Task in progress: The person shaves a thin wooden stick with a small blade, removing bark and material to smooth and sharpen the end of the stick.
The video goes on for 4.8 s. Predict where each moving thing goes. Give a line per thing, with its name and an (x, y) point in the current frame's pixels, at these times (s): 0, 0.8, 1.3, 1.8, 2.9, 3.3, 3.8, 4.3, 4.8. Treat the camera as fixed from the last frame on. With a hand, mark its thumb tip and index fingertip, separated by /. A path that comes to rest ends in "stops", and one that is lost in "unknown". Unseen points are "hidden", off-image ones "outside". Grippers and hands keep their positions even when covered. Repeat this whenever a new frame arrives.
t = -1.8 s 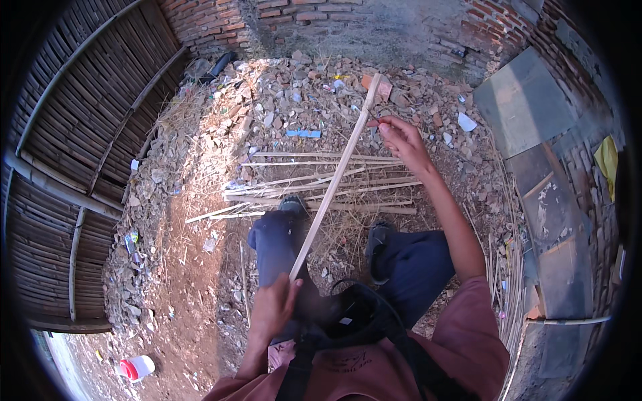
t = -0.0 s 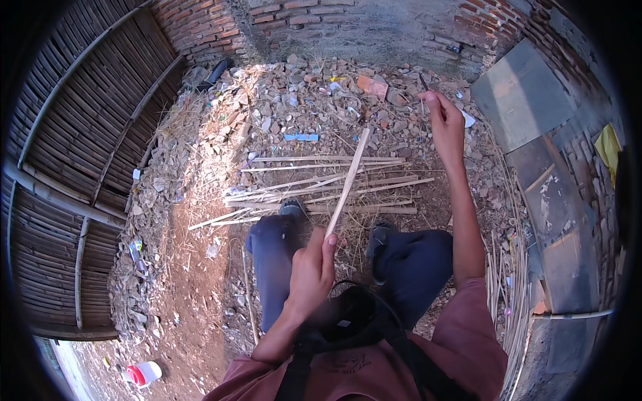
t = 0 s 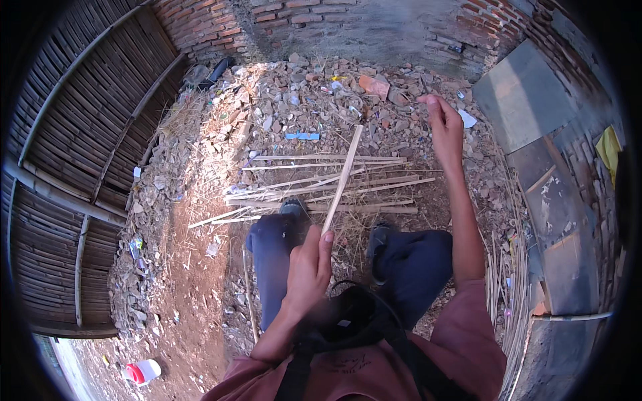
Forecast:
thin pale bamboo stick: (342, 183) (321, 176) (319, 173) (317, 171) (316, 176) (311, 182) (312, 177) stops
red utility knife: (429, 100) (340, 194) (333, 205) (328, 206) (338, 171) (374, 138) (328, 206) (324, 208) (329, 196)
left hand: (330, 233)/(326, 245) (327, 220)/(324, 216) (330, 220)/(323, 212) (328, 219)/(323, 211) (319, 207)/(317, 218) (303, 222)/(307, 240) (320, 220)/(314, 220) (321, 218)/(312, 214) (321, 208)/(308, 218)
right hand: (421, 100)/(418, 101) (331, 206)/(330, 185) (323, 216)/(322, 196) (321, 215)/(319, 196) (336, 169)/(339, 153) (364, 139)/(363, 136) (319, 215)/(320, 198) (320, 216)/(319, 202) (320, 207)/(323, 191)

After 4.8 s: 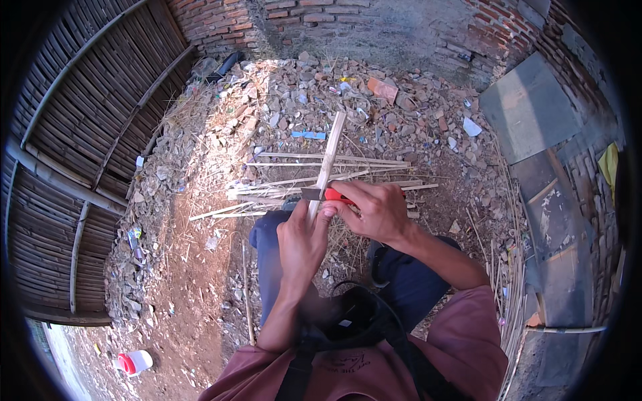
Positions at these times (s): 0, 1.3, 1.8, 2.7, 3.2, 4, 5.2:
thin pale bamboo stick: (325, 172) (309, 182) (323, 184) (317, 192) (322, 185) (324, 183) (318, 199)
red utility knife: (339, 195) (355, 175) (338, 197) (339, 188) (338, 197) (343, 195) (341, 191)
left hand: (330, 206)/(316, 216) (307, 217)/(300, 232) (325, 218)/(319, 218) (323, 205)/(319, 211) (323, 210)/(324, 208) (325, 213)/(326, 207) (332, 201)/(320, 223)
right hand: (329, 205)/(333, 190) (346, 182)/(348, 169) (330, 208)/(334, 192) (332, 196)/(340, 182) (330, 204)/(336, 192) (334, 205)/(339, 190) (332, 202)/(337, 182)

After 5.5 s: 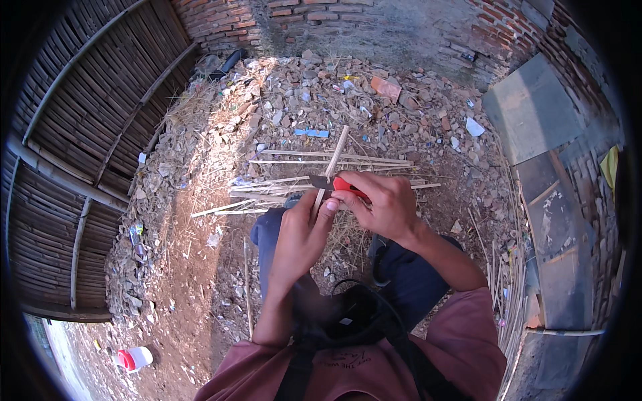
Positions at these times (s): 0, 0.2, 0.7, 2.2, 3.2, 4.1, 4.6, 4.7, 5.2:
thin pale bamboo stick: (320, 196) (321, 196) (323, 193) (321, 195) (316, 193) (316, 195) (316, 194) (313, 194) (322, 177)
red utility knife: (346, 185) (347, 185) (347, 183) (347, 179) (351, 177) (347, 178) (346, 178) (345, 177) (362, 176)
left hand: (336, 204)/(330, 204) (337, 197)/(332, 197) (337, 191)/(327, 198) (339, 188)/(324, 207) (340, 190)/(329, 194) (340, 187)/(328, 199) (337, 186)/(326, 201) (337, 188)/(327, 202) (323, 179)/(326, 200)
right hand: (336, 196)/(340, 178) (336, 195)/(340, 178) (336, 193)/(344, 180) (335, 190)/(345, 175) (344, 186)/(343, 161) (340, 186)/(342, 163) (339, 187)/(340, 163) (339, 186)/(340, 162) (351, 176)/(342, 165)

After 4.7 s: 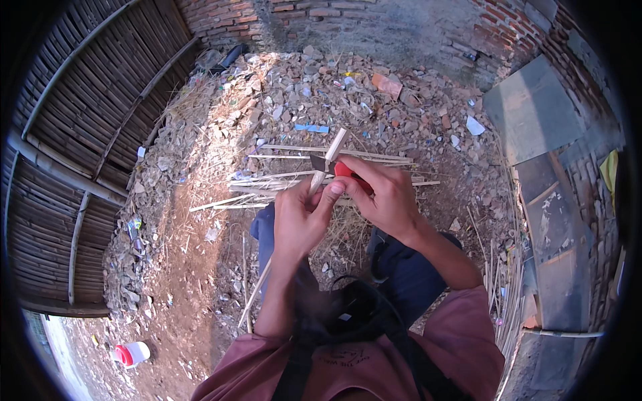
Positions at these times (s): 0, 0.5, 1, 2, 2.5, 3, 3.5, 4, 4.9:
thin pale bamboo stick: (314, 188) (323, 171) (332, 174) (347, 175) (312, 174) (324, 168) (317, 185) stops
red utility knife: (347, 171) (365, 171) (371, 170) (407, 140) (423, 133) (351, 179) (348, 175) (352, 170) (348, 175)
left hand: (338, 182)/(328, 197) (324, 173)/(327, 194) (336, 175)/(329, 194) (346, 178)/(339, 203) (307, 179)/(311, 203) (318, 181)/(325, 194) (343, 187)/(325, 189) (346, 178)/(328, 187) (340, 184)/(330, 179)
right hand: (341, 180)/(342, 157) (353, 170)/(344, 160) (357, 171)/(355, 154) (391, 141)/(383, 145) (410, 131)/(419, 113) (345, 191)/(344, 167) (345, 185)/(342, 160) (350, 179)/(349, 155) (343, 184)/(342, 162)

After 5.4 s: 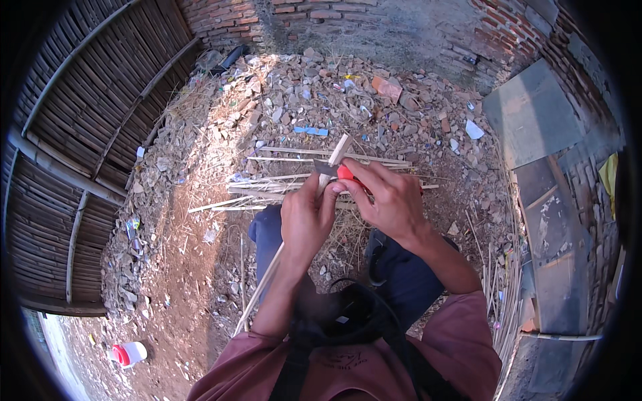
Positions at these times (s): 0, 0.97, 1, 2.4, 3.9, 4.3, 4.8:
red utility knife: (348, 174) (348, 178) (348, 179) (345, 177) (349, 169) (349, 164) (349, 161)
left hand: (340, 182)/(329, 182) (341, 187)/(320, 198) (341, 188)/(320, 198) (337, 184)/(326, 186) (340, 177)/(321, 198) (343, 178)/(323, 189) (346, 171)/(331, 174)
right hand: (344, 183)/(346, 161) (344, 186)/(342, 163) (343, 187)/(342, 165) (342, 187)/(342, 166) (348, 178)/(348, 158) (346, 171)/(346, 153) (348, 168)/(348, 151)

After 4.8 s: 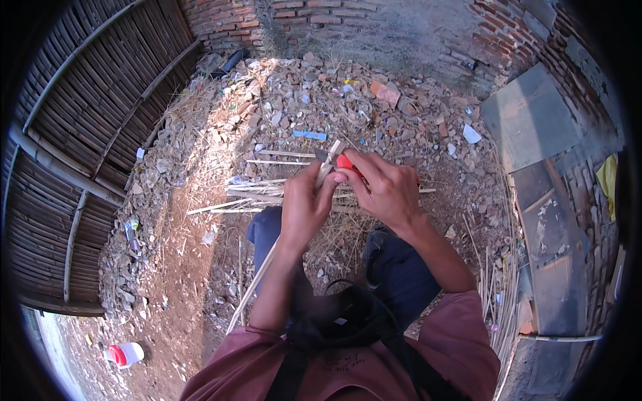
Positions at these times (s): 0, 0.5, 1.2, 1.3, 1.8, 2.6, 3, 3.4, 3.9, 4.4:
thin pale bamboo stick: (318, 182) (318, 186) (312, 209) (313, 206) (319, 211) (314, 212) (310, 213) (311, 207) (313, 202) (319, 186)
red utility knife: (347, 163) (349, 165) (379, 153) (379, 157) (391, 160) (347, 200) (338, 204) (336, 198) (345, 189) (338, 197)
left hand: (344, 173)/(329, 176) (345, 173)/(325, 190) (342, 179)/(337, 195) (341, 184)/(339, 198) (327, 218)/(329, 226) (336, 225)/(325, 213) (336, 219)/(323, 202) (332, 208)/(327, 202) (339, 198)/(329, 197) (335, 209)/(330, 200)
right hand: (346, 170)/(346, 154) (345, 172)/(348, 149) (356, 160)/(350, 153) (352, 166)/(349, 160) (362, 161)/(357, 157) (335, 212)/(342, 194) (330, 213)/(334, 196) (327, 209)/(335, 190) (335, 196)/(342, 178) (333, 206)/(334, 185)

